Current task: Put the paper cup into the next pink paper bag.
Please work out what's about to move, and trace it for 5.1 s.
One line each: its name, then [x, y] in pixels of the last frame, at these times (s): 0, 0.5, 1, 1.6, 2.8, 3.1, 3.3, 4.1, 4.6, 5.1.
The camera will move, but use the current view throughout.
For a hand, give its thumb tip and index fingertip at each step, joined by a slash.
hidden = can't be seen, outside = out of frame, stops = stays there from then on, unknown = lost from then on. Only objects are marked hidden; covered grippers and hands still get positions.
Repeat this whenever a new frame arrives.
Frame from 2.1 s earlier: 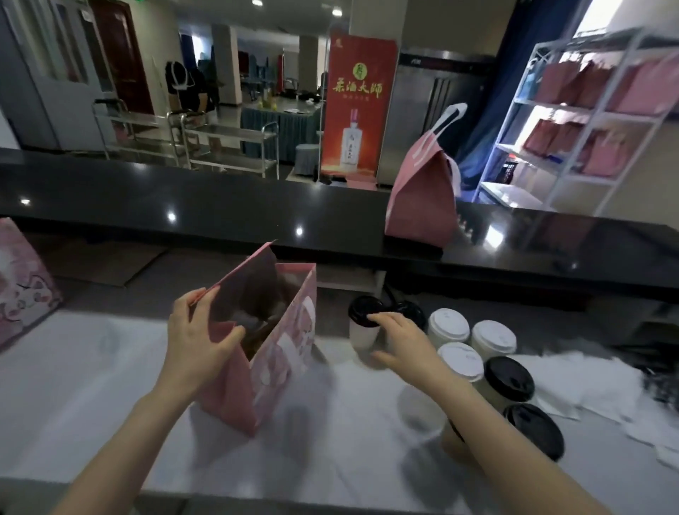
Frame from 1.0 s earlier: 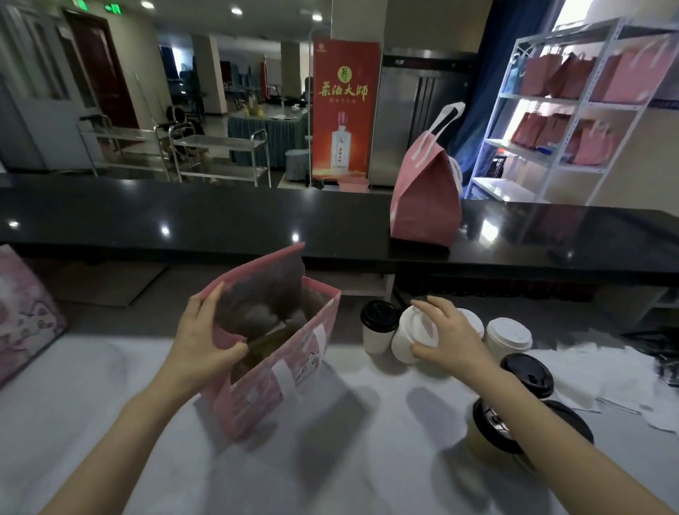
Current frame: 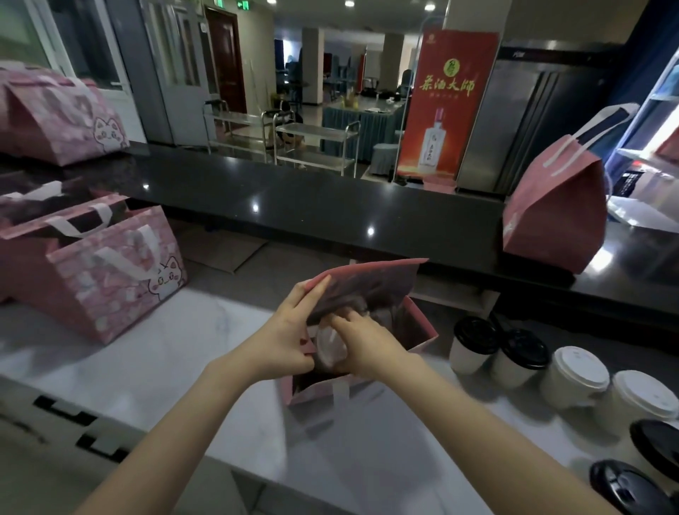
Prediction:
pink paper bag with white handles: [355, 340] [359, 337] [361, 332] [347, 328] [357, 336] [361, 334] [361, 336] [361, 329] [359, 321] [349, 319]
white paper cup with black lid: [473, 344] [473, 344] [473, 344] [471, 343] [419, 291] [386, 327] [381, 335] [369, 326] [361, 321] [364, 312]
left hand: [312, 357]/[331, 275] [299, 348]/[309, 272] [305, 330]/[303, 261] [333, 328]/[320, 260] [345, 338]/[339, 273] [330, 344]/[337, 274] [326, 348]/[338, 274] [306, 331]/[318, 257] [297, 312]/[308, 245] [315, 292]/[297, 236]
right hand: [332, 364]/[321, 317] [321, 362]/[309, 328] [322, 352]/[311, 318] [472, 348]/[483, 311] [439, 328]/[441, 261] [397, 349]/[381, 299] [389, 352]/[375, 308] [375, 341]/[365, 295] [362, 327]/[351, 294] [341, 302]/[341, 292]

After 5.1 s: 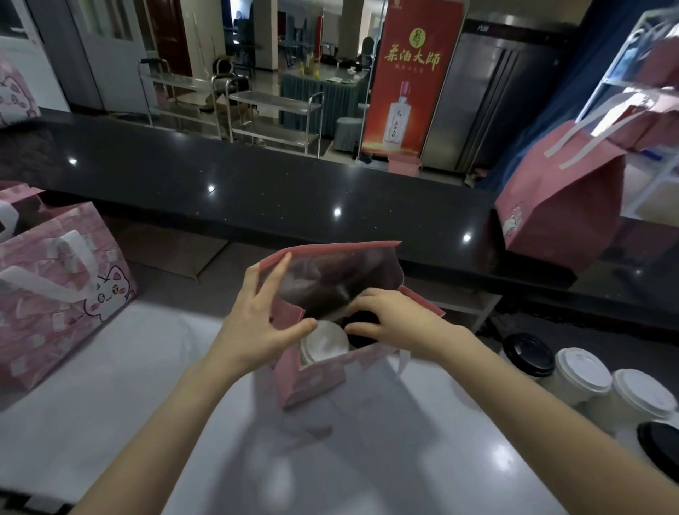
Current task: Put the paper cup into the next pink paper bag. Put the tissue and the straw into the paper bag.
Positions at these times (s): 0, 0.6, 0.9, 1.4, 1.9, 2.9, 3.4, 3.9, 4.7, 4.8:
pink paper bag with white handles: [339, 329] [386, 372] [425, 390] [401, 390] stops
white paper cup with black lid: [362, 327] [455, 366] stops
left hand: [316, 323]/[289, 251] [367, 373]/[354, 300] [416, 407]/[413, 332] [494, 441]/[501, 399] outside outside outside outside outside outside
right hand: [345, 328]/[341, 312] [496, 375]/[492, 374] [558, 373]/[552, 375] [637, 420]/[619, 396] outside outside outside outside outside outside

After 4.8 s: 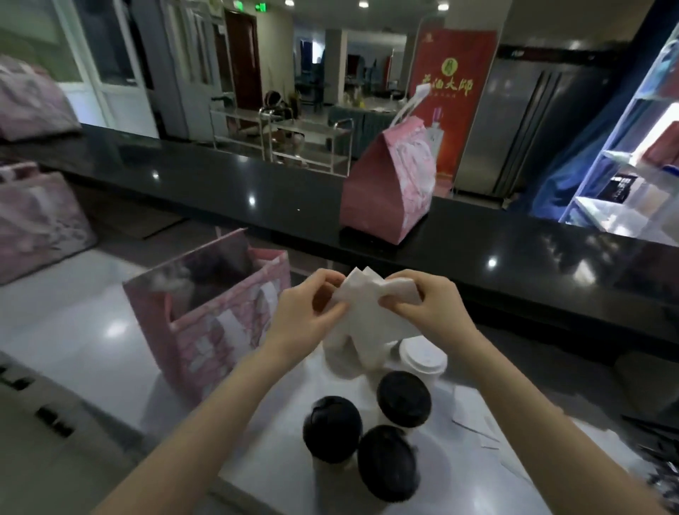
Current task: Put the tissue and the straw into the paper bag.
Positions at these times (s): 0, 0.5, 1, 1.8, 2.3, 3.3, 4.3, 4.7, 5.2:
white tissues: [368, 310] [200, 243] [216, 304] stops
black wrapped straws: hidden hidden hidden hidden hidden outside [239, 263] [154, 250] [198, 287]
left hand: [347, 304]/[349, 286] [170, 291]/[167, 279] [154, 300]/[152, 249] [320, 276]/[329, 268] [604, 421]/[624, 424] outside [243, 274]/[244, 264] [148, 288]/[135, 282] [177, 296]/[155, 257]
right hand: [379, 301]/[381, 291] [215, 234]/[211, 229] [218, 291]/[217, 276] [390, 317]/[386, 313] outside/[673, 454] outside [270, 270]/[264, 264] [189, 255]/[180, 251] [220, 281]/[209, 279]

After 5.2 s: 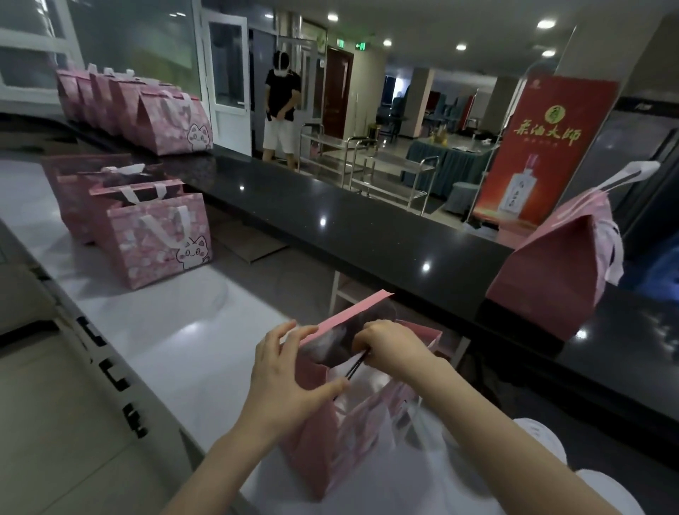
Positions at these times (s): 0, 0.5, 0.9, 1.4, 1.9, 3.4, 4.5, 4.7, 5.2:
pink paper bag with white handles: [355, 404] [358, 400] [343, 382] [322, 364] [321, 366] [322, 371] [320, 368] [315, 374] [312, 379]
left hand: [346, 384]/[320, 326] [342, 397]/[327, 321] [311, 353]/[325, 310] [293, 314]/[303, 305] [298, 323]/[300, 311] [327, 322]/[322, 321] [302, 387]/[302, 378] [282, 407]/[289, 374] [277, 439]/[278, 380]
right hand: [366, 355]/[351, 347] [402, 334]/[382, 311] [395, 343]/[378, 290] [373, 341]/[370, 318] [377, 348]/[376, 344] [335, 325]/[332, 321] [324, 406]/[342, 379] [317, 428]/[341, 395] [314, 462]/[333, 390]

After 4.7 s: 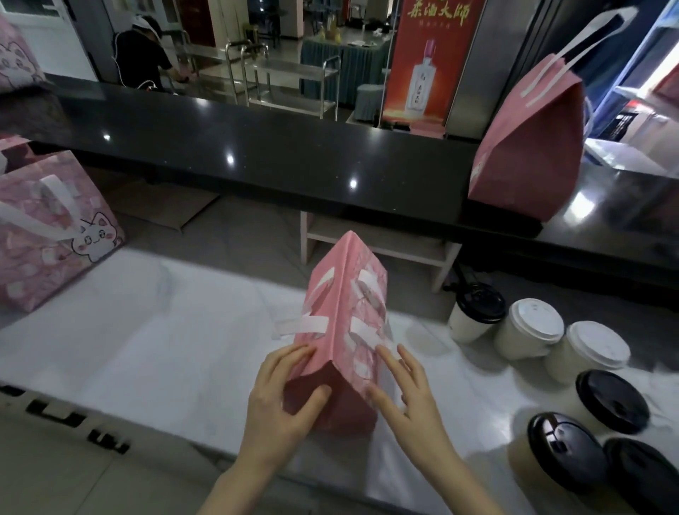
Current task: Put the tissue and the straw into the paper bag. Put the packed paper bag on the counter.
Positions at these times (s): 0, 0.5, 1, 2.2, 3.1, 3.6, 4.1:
pink paper bag with white handles: [342, 334] [337, 340] [336, 271] [430, 131] stops
left hand: [325, 384]/[315, 346] [326, 414]/[304, 356] [329, 346]/[301, 286] [400, 165]/[400, 113] [340, 223]/[342, 187] [140, 256]/[137, 224] outside
right hand: [368, 388]/[377, 345] [368, 416]/[370, 344] [376, 342]/[389, 276] [443, 179]/[463, 131] [409, 219]/[430, 179] [214, 237]/[215, 206] outside

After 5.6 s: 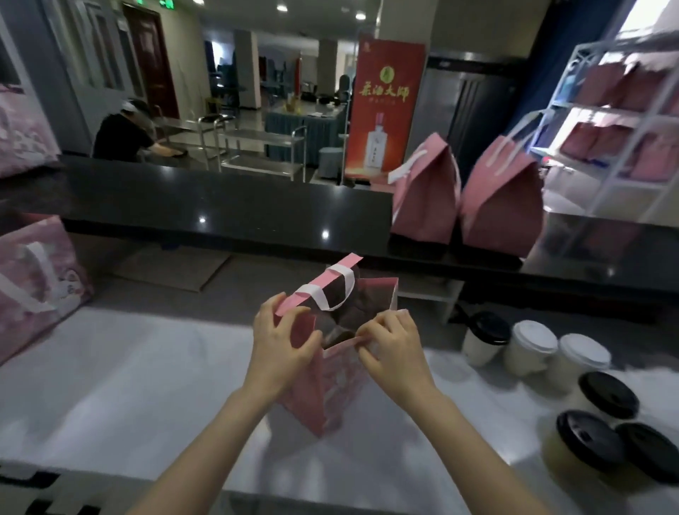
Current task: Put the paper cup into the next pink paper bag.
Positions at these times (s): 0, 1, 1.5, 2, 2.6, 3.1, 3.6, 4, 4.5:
pink paper bag with white handles: [337, 350] [411, 343] [429, 345] [432, 345] [428, 340] [430, 343] [424, 338] [420, 332] [415, 331]
white paper cup with black lid: [486, 338] [487, 335] [482, 339] [550, 286] [451, 349] [408, 353] [387, 356] [380, 351] [417, 346]
left hand: [318, 331]/[312, 312] [395, 317]/[389, 284] [431, 357]/[412, 290] [433, 355]/[421, 287] [411, 344]/[417, 275] [400, 359]/[411, 271] [390, 352]/[395, 266] [384, 346]/[385, 265] [406, 324]/[398, 267]
right hand: [364, 348]/[363, 342] [491, 339]/[493, 307] [492, 357]/[476, 319] [562, 311]/[556, 259] [463, 367]/[443, 312] [421, 375]/[397, 327] [399, 371]/[376, 341] [389, 356]/[367, 336] [491, 346]/[479, 331]

